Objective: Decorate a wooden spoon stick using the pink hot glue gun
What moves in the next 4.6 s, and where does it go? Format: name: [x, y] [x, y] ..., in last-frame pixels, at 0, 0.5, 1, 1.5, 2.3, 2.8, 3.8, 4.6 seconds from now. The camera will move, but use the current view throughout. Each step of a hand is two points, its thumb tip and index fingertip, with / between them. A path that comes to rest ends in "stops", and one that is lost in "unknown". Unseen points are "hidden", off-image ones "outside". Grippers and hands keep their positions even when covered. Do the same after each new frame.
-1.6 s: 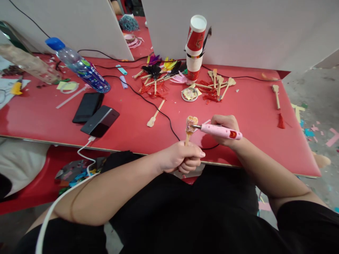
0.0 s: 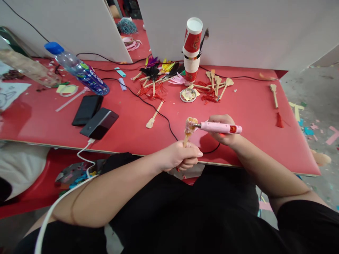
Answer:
pink hot glue gun: [218, 128] [214, 132] [213, 131] [211, 131] [210, 132] [215, 133] [216, 131] [211, 130]
left hand: [209, 160]/[184, 157] [209, 157]/[189, 157] stops
right hand: [206, 132]/[213, 132] [200, 136]/[208, 136] [199, 135]/[207, 136] [198, 136]/[207, 138] [197, 138]/[206, 139] [200, 139]/[209, 137] [199, 135]/[209, 136] [199, 135]/[208, 138]

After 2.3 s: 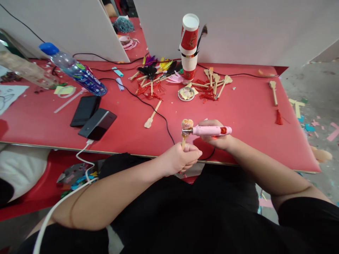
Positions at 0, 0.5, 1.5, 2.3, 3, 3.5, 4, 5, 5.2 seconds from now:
pink hot glue gun: [209, 131] [213, 132] [214, 130] [209, 129] [209, 128] [209, 126] [218, 120] stops
decorated wooden spoon stick: [184, 138] [186, 138] [185, 137] [183, 138] [183, 138] [185, 136] [184, 125] stops
left hand: [208, 156]/[189, 158] [209, 159]/[187, 158] [208, 157]/[186, 157] [205, 158]/[187, 158] [207, 158]/[187, 158] [209, 155]/[187, 154] [190, 122]/[185, 138] [191, 123]/[186, 136] [189, 124]/[182, 137]
right hand: [196, 137]/[205, 138] [198, 138]/[208, 136] [197, 134]/[207, 135] [197, 134]/[206, 137] [195, 135]/[205, 138] [196, 134]/[206, 135] [199, 123]/[209, 128] [201, 122]/[212, 127] [202, 122]/[214, 128]

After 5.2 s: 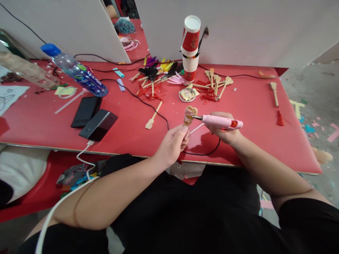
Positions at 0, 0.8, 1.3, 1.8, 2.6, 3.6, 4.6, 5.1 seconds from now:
pink hot glue gun: [219, 122] [221, 119] [222, 120] [217, 122] [214, 123] [222, 127] [219, 127] [214, 129]
left hand: [190, 125]/[183, 138] [196, 130]/[189, 137] [196, 133]/[190, 139] [197, 138]/[183, 141] [198, 146]/[182, 143] [199, 144]/[182, 142] [203, 145]/[184, 144] [202, 144]/[185, 143]
right hand: [204, 123]/[215, 129] [204, 123]/[214, 127] [205, 122]/[216, 128] [200, 125]/[211, 130] [197, 128]/[195, 129] [202, 127]/[215, 131] stops

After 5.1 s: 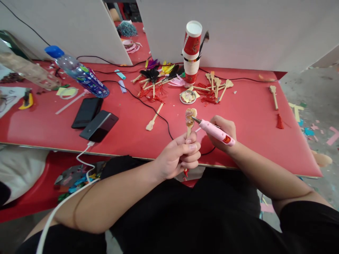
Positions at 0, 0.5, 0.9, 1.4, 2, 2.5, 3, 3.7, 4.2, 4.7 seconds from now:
pink hot glue gun: [215, 131] [216, 133] [217, 133] [217, 133] [221, 128] [225, 124] [224, 126] [221, 128] [219, 130] [219, 131]
decorated wooden spoon stick: [189, 131] [189, 130] [190, 133] [190, 135] [193, 131] [194, 123] [192, 122] [191, 125] [190, 127] [190, 128]
left hand: [203, 147]/[185, 146] [203, 147]/[189, 147] [204, 151]/[191, 152] [204, 152]/[191, 153] [201, 146]/[194, 147] [197, 132]/[195, 142] [192, 132]/[191, 144] [191, 136]/[190, 150] [190, 139]/[190, 151] [191, 141]/[191, 151]
right hand: [203, 129]/[214, 132] [202, 130]/[213, 134] [199, 136]/[208, 139] [197, 136]/[205, 141] [203, 129]/[213, 135] [207, 124]/[217, 130] [205, 123]/[216, 131] [203, 127]/[210, 135] [203, 130]/[207, 137] [201, 131]/[208, 138]

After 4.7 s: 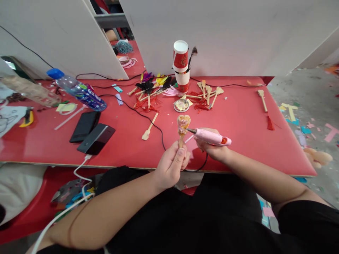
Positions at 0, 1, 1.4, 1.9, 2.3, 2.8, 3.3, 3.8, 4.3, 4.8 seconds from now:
right hand: [192, 138]/[200, 144] [191, 138]/[200, 145] [190, 139]/[200, 145] [190, 139]/[198, 144] [190, 139]/[198, 145] [193, 139]/[204, 144] [196, 137]/[207, 140] [196, 136]/[205, 139] [195, 137]/[204, 141] [193, 138]/[202, 142]

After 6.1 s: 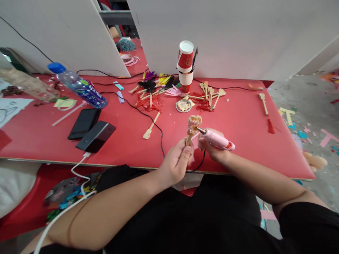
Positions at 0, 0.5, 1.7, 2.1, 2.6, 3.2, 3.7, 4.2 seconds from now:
pink hot glue gun: [217, 139] [216, 139] [218, 134] [216, 136] [217, 133] [214, 129] [215, 133] [216, 133]
decorated wooden spoon stick: [190, 135] [190, 136] [186, 132] [191, 133] [190, 129] [187, 126] [186, 127] [187, 129]
left hand: [188, 147]/[190, 156] [191, 149]/[190, 157] [187, 142]/[187, 151] [190, 142]/[189, 152] [186, 141]/[184, 147] [188, 134]/[183, 146] [187, 135]/[180, 150] [186, 138]/[182, 154]
right hand: [196, 140]/[202, 144] [196, 138]/[203, 144] [198, 132]/[210, 140] [198, 133]/[208, 140] [200, 132]/[207, 138] [196, 129]/[206, 134] [198, 133]/[213, 138] [202, 133]/[211, 136]

